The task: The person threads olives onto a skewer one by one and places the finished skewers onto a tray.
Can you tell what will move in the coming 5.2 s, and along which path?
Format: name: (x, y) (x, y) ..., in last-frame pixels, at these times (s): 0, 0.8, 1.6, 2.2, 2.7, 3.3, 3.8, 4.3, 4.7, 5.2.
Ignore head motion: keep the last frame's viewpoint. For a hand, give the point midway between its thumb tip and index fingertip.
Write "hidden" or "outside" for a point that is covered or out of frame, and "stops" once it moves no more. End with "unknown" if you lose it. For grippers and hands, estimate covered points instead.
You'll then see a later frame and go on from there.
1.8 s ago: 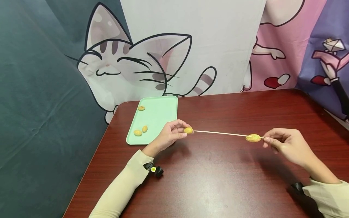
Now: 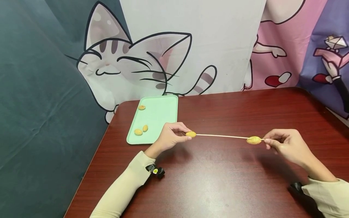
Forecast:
thin wooden skewer: (230, 137) (235, 129) (231, 131) (231, 131) (231, 130) (231, 127) (235, 115) (235, 103) (236, 100) (240, 93)
large yellow olive: (254, 140) (260, 134) (256, 134) (256, 134) (256, 134) (255, 129) (262, 117) (263, 104) (263, 101) (267, 96)
small yellow olive: (191, 134) (187, 126) (189, 127) (188, 127) (190, 126) (189, 125) (188, 118) (192, 108) (188, 99) (199, 96)
left hand: (191, 136) (189, 128) (189, 126) (190, 129) (190, 127) (190, 126) (188, 118) (193, 108) (188, 99) (197, 97)
right hand: (265, 142) (272, 138) (268, 138) (268, 138) (268, 136) (268, 132) (275, 118) (278, 103) (277, 100) (281, 96)

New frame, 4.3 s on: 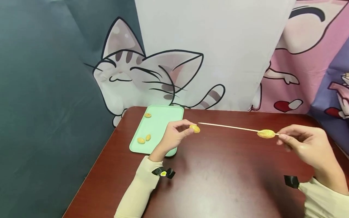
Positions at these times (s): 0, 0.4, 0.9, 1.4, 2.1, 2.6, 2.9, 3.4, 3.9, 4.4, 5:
thin wooden skewer: (238, 128) (239, 126) (245, 118) (239, 121) (232, 119) (237, 125) (237, 127) (238, 127) (239, 129) (240, 132) (238, 135)
large yellow olive: (266, 134) (267, 132) (272, 127) (262, 128) (253, 125) (260, 132) (260, 133) (261, 132) (262, 134) (263, 135) (261, 139)
small yellow olive: (195, 128) (192, 120) (203, 117) (199, 114) (196, 114) (200, 117) (200, 119) (200, 121) (200, 124) (201, 127) (200, 132)
left hand: (196, 128) (192, 120) (202, 117) (199, 116) (197, 114) (201, 117) (201, 120) (201, 122) (201, 125) (202, 127) (201, 133)
right hand: (282, 136) (281, 133) (286, 129) (275, 131) (264, 129) (271, 135) (272, 136) (273, 135) (274, 136) (277, 138) (273, 140)

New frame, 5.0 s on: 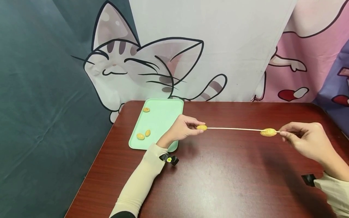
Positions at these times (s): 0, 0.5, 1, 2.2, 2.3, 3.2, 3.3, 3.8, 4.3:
right hand: (282, 134) (277, 139) (275, 138) (280, 137) (280, 137) (284, 135) stops

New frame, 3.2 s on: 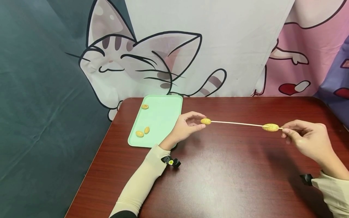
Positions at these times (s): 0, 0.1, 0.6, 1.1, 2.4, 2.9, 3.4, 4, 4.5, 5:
thin wooden skewer: (246, 124) (246, 125) (246, 125) (246, 126) (244, 127) (240, 129) (238, 129) (235, 129) (232, 129) (229, 129)
large yellow olive: (270, 128) (271, 128) (270, 128) (270, 131) (270, 132) (266, 133) (263, 134) (260, 134) (257, 135) (254, 135)
right hand: (285, 131) (285, 131) (285, 131) (285, 133) (284, 134) (279, 136) (276, 137) (272, 137) (269, 137) (266, 138)

